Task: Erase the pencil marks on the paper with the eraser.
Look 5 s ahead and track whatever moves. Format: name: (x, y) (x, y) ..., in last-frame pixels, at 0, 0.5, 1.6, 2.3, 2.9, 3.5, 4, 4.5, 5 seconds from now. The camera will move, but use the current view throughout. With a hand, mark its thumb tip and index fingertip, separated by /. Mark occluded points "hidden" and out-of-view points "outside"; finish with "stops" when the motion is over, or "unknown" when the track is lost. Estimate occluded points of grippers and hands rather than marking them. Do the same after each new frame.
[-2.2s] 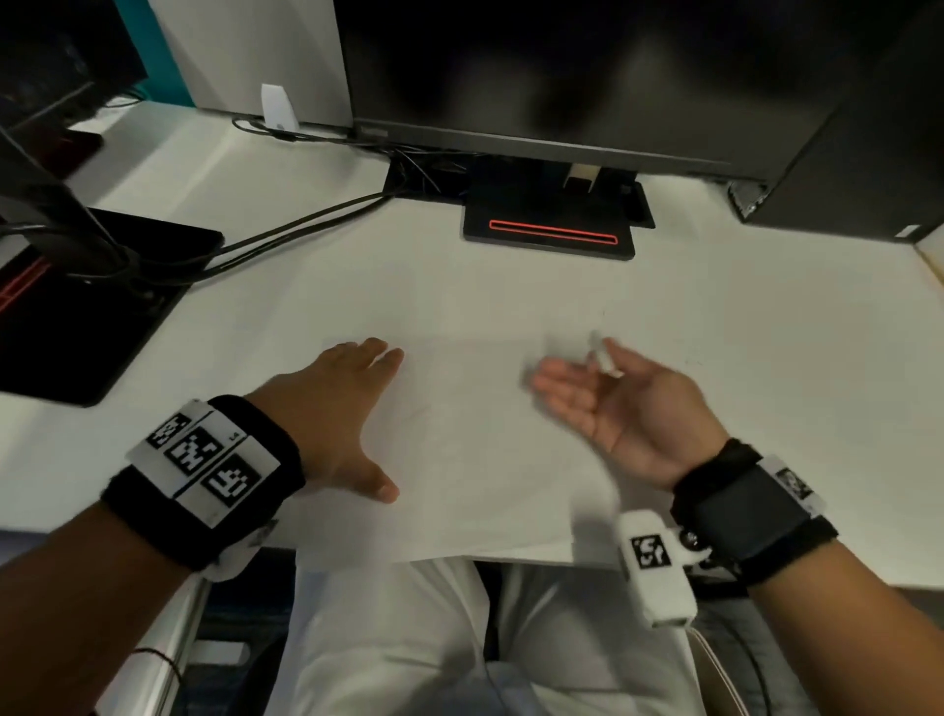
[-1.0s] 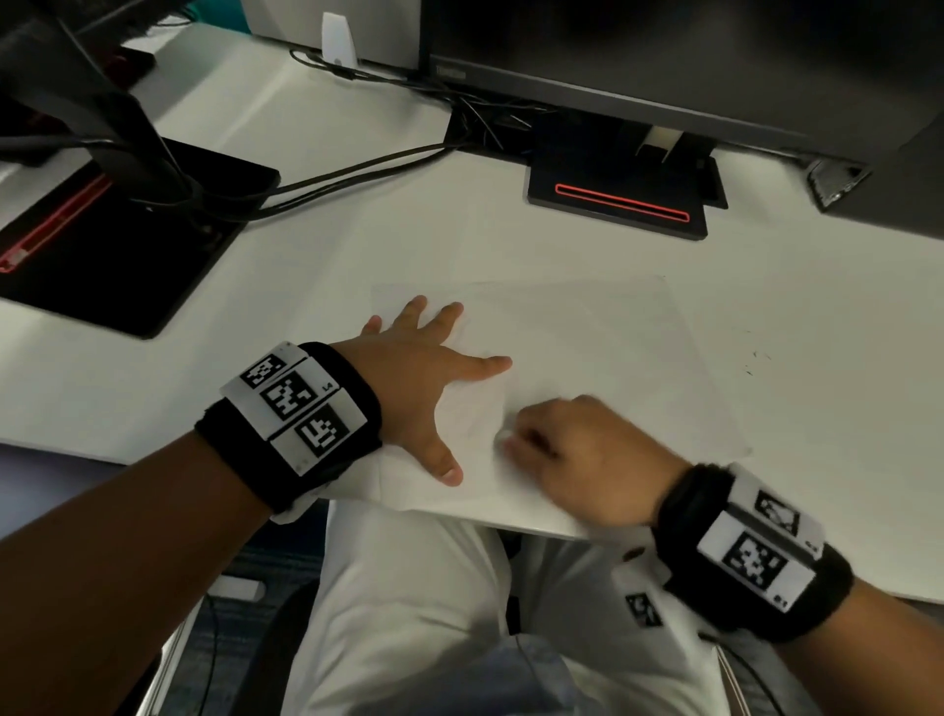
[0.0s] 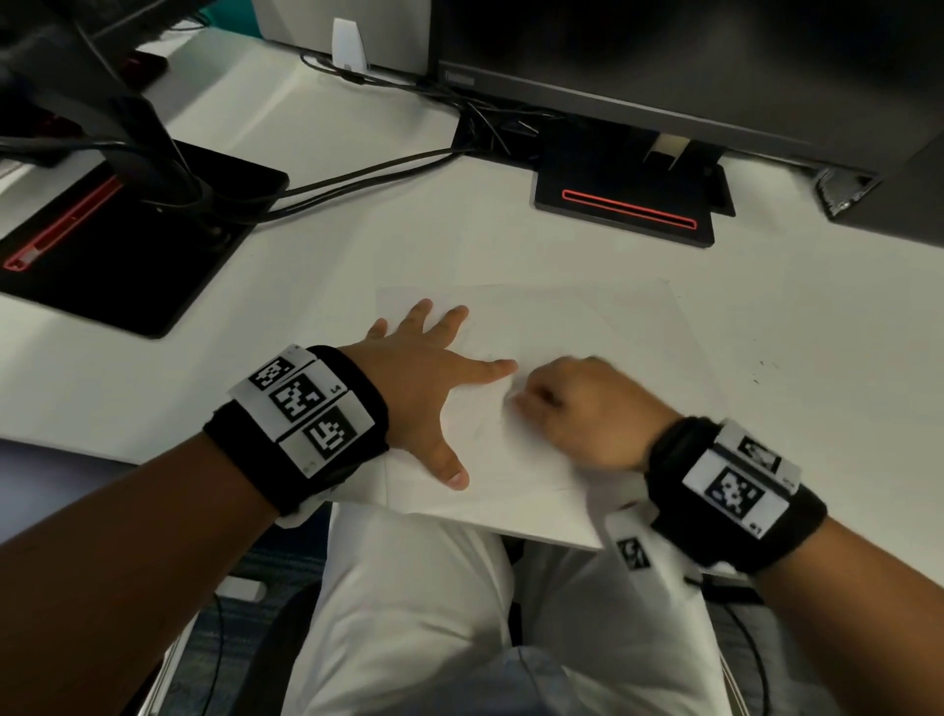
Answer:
small white eraser: (512, 400) (474, 433) (505, 371) (467, 392) (457, 385) (493, 344) (455, 370) hidden hidden
left hand: (462, 485)/(512, 356) (459, 484)/(512, 357) (459, 484)/(467, 318) (460, 484)/(468, 318) (460, 483)/(470, 319) (463, 421)/(461, 314) (456, 422)/(433, 311) stops
right hand: (513, 390)/(546, 424) (477, 426)/(510, 460) (499, 365)/(533, 395) (471, 385)/(512, 413) (462, 382)/(496, 409) (494, 337)/(531, 370) (461, 365)/(496, 390) (478, 328)/(509, 358) (468, 331)/(498, 358)

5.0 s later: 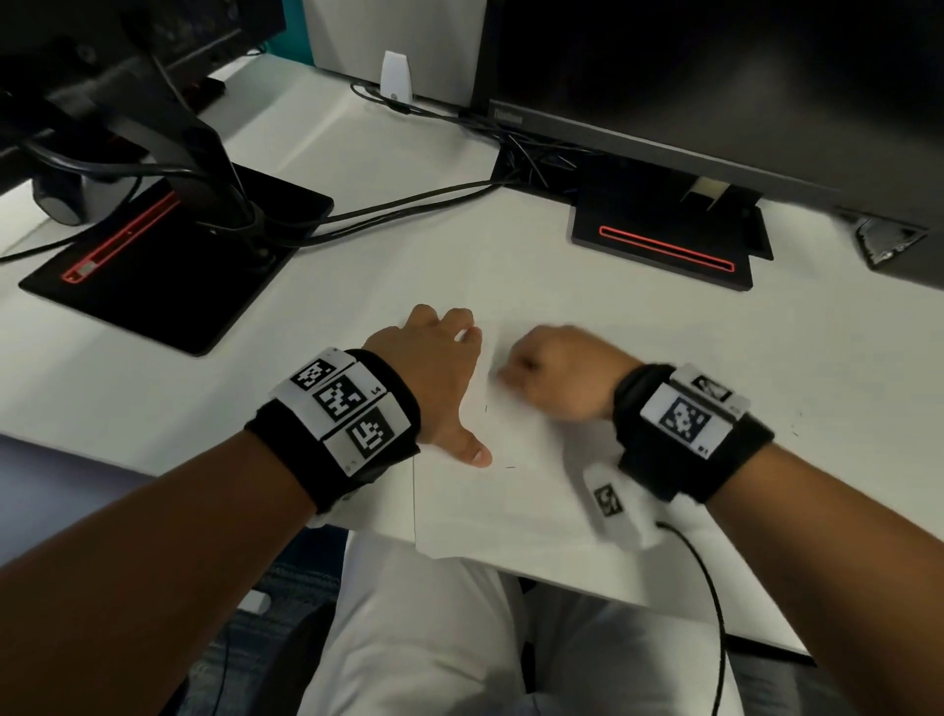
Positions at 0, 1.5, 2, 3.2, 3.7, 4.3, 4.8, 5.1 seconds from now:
white sheet of paper: (578, 434) (578, 434) (578, 434) (592, 441) (586, 443) (604, 455) (618, 469) (618, 474)
small white eraser: hidden hidden hidden (516, 426) (473, 413) (526, 370) (575, 406) (822, 349)
left hand: (486, 459)/(470, 340) (485, 461)/(473, 336) (487, 457)/(460, 321) (453, 529)/(445, 342) (441, 535)/(429, 344) (446, 548)/(435, 348) (450, 552)/(439, 347) (452, 557)/(443, 350)
right hand: (503, 365)/(533, 395) (476, 374)/(512, 400) (496, 332)/(531, 359) (515, 419)/(485, 439) (475, 399)/(423, 425) (523, 361)/(494, 378) (587, 390)/(565, 416) (827, 357)/(802, 367)

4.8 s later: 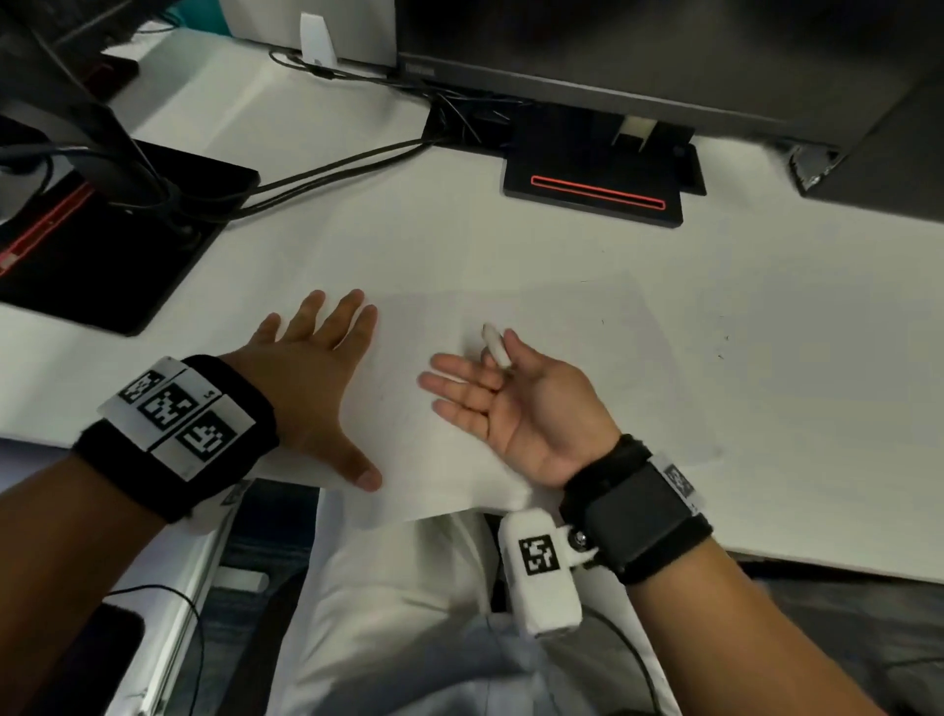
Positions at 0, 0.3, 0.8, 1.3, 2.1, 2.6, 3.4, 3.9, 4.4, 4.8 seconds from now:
white sheet of paper: (519, 391) (515, 394) (496, 399) (494, 382) stops
small white eraser: (496, 345) (730, 270) (689, 266) (746, 264) (464, 398) (467, 397) (453, 388) (454, 378) (429, 397) (451, 362)
left hand: (384, 490)/(370, 306) (386, 494)/(374, 308) (365, 496)/(370, 308) (372, 488)/(371, 306) (416, 475)/(447, 334) (415, 474)/(450, 338) (417, 472)/(449, 339) (416, 474)/(431, 311) (415, 473)/(419, 308) (412, 474)/(414, 310)
right hand: (509, 330)/(483, 354) (738, 278)/(712, 289) (694, 268)/(675, 280) (743, 270)/(729, 284) (459, 392)/(498, 426) (462, 391)/(498, 424) (450, 384)/(485, 417) (451, 372)/(488, 405) (434, 384)/(471, 416) (449, 358)/(482, 388)

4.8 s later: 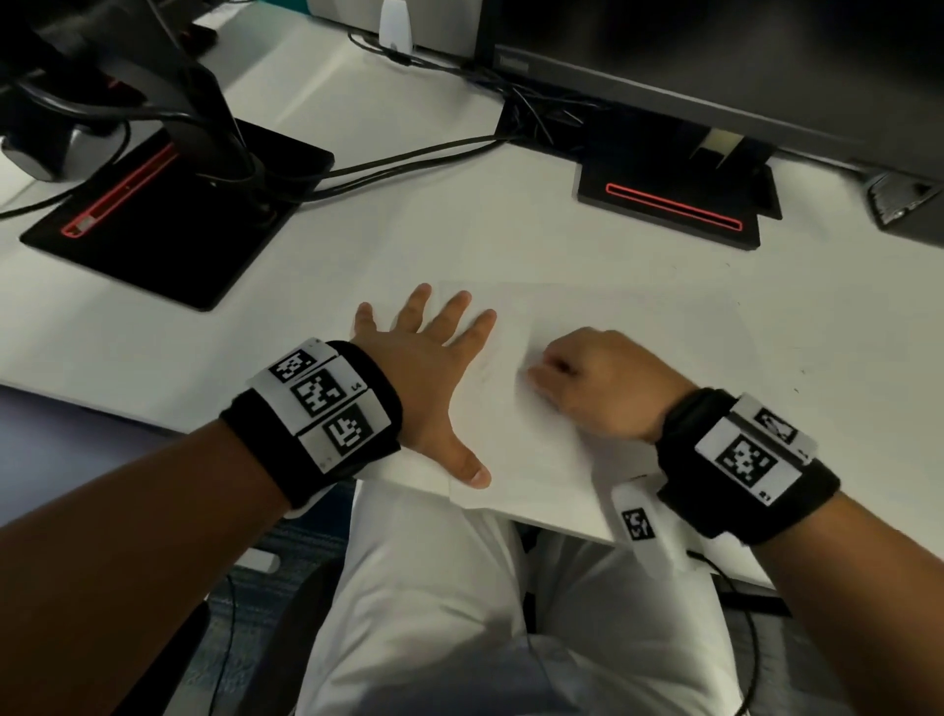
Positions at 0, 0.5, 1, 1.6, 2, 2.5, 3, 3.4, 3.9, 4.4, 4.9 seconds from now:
small white eraser: (528, 371) (515, 369) (513, 378) (511, 353) (483, 390) (521, 345) (500, 341) (475, 375) (492, 343) (491, 318) (490, 311)
left hand: (480, 483)/(487, 312) (480, 484)/(487, 313) (481, 484)/(486, 311) (480, 483)/(479, 310) (497, 431)/(482, 308) (496, 427)/(482, 304) (497, 427)/(483, 304) (497, 430)/(485, 306) (496, 428)/(470, 296) stops
right hand: (525, 366)/(559, 401) (510, 364)/(549, 399) (513, 368)/(549, 403) (513, 346)/(548, 381) (485, 383)/(524, 414) (519, 344)/(551, 379) (498, 336)/(534, 371) (484, 367)/(523, 395) (493, 339)/(529, 369) (492, 314)/(525, 344) (489, 308)/(521, 339)

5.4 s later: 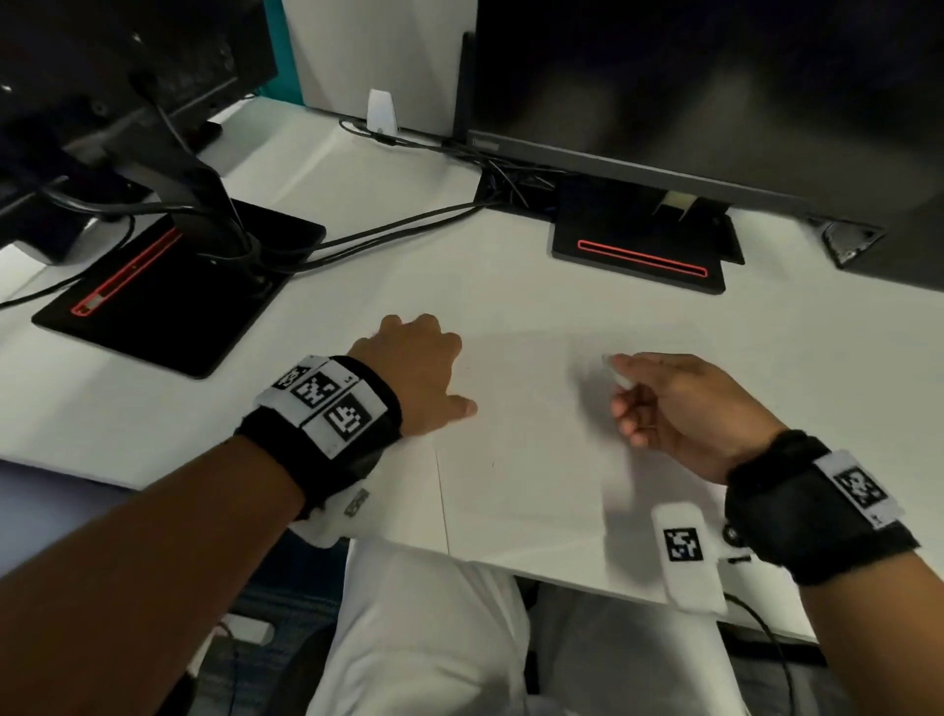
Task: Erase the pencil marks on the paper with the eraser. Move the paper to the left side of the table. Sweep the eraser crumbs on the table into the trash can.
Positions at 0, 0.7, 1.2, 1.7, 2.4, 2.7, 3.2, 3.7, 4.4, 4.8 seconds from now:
white sheet of paper: (583, 447) (600, 379) (641, 302) (568, 223) (302, 364) (304, 366) (281, 349) stops
small white eraser: (617, 371) (731, 339) (819, 254) (766, 142) (343, 338) (349, 351) stops
left hand: (478, 409)/(448, 360) (470, 303)/(477, 295) (491, 252)/(489, 243) (368, 162)/(300, 48) (175, 382)/(199, 352) (239, 389)/(218, 315) (498, 386)/(456, 338) unknown
right hand: (606, 360)/(622, 384) (735, 332)/(726, 363) (832, 256)/(803, 271) (775, 141)/(753, 180) (342, 327)/(354, 321) (369, 343)/(367, 342) (692, 378)/(698, 431) unknown

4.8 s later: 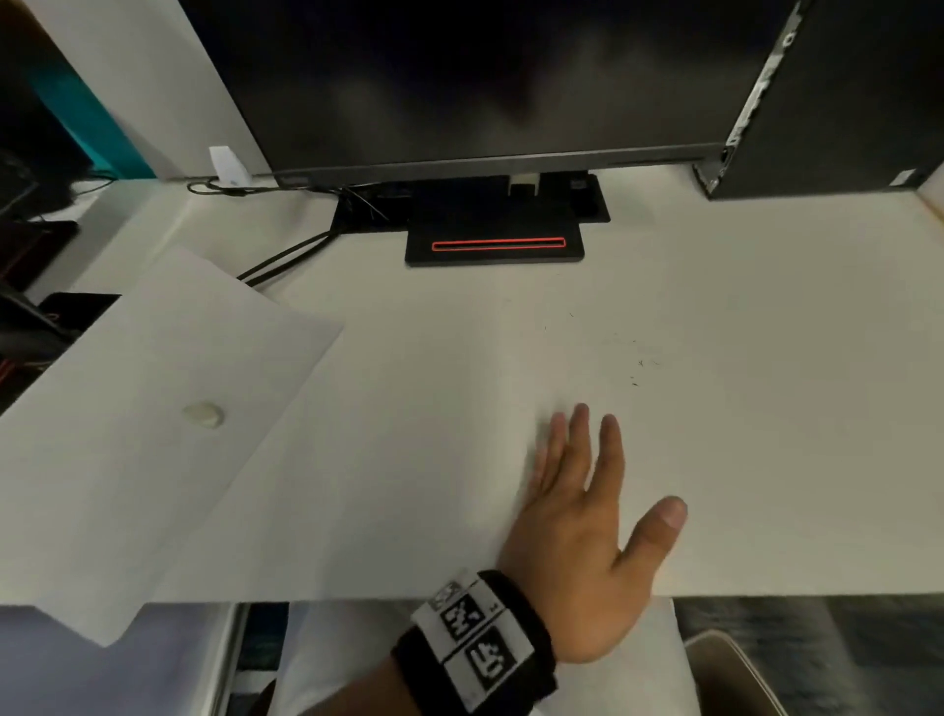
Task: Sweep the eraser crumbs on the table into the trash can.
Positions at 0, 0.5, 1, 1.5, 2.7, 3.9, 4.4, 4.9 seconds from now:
dark eraser crumbs: (640, 368) (640, 368) (640, 368) (640, 368) hidden hidden (646, 433) (646, 433)

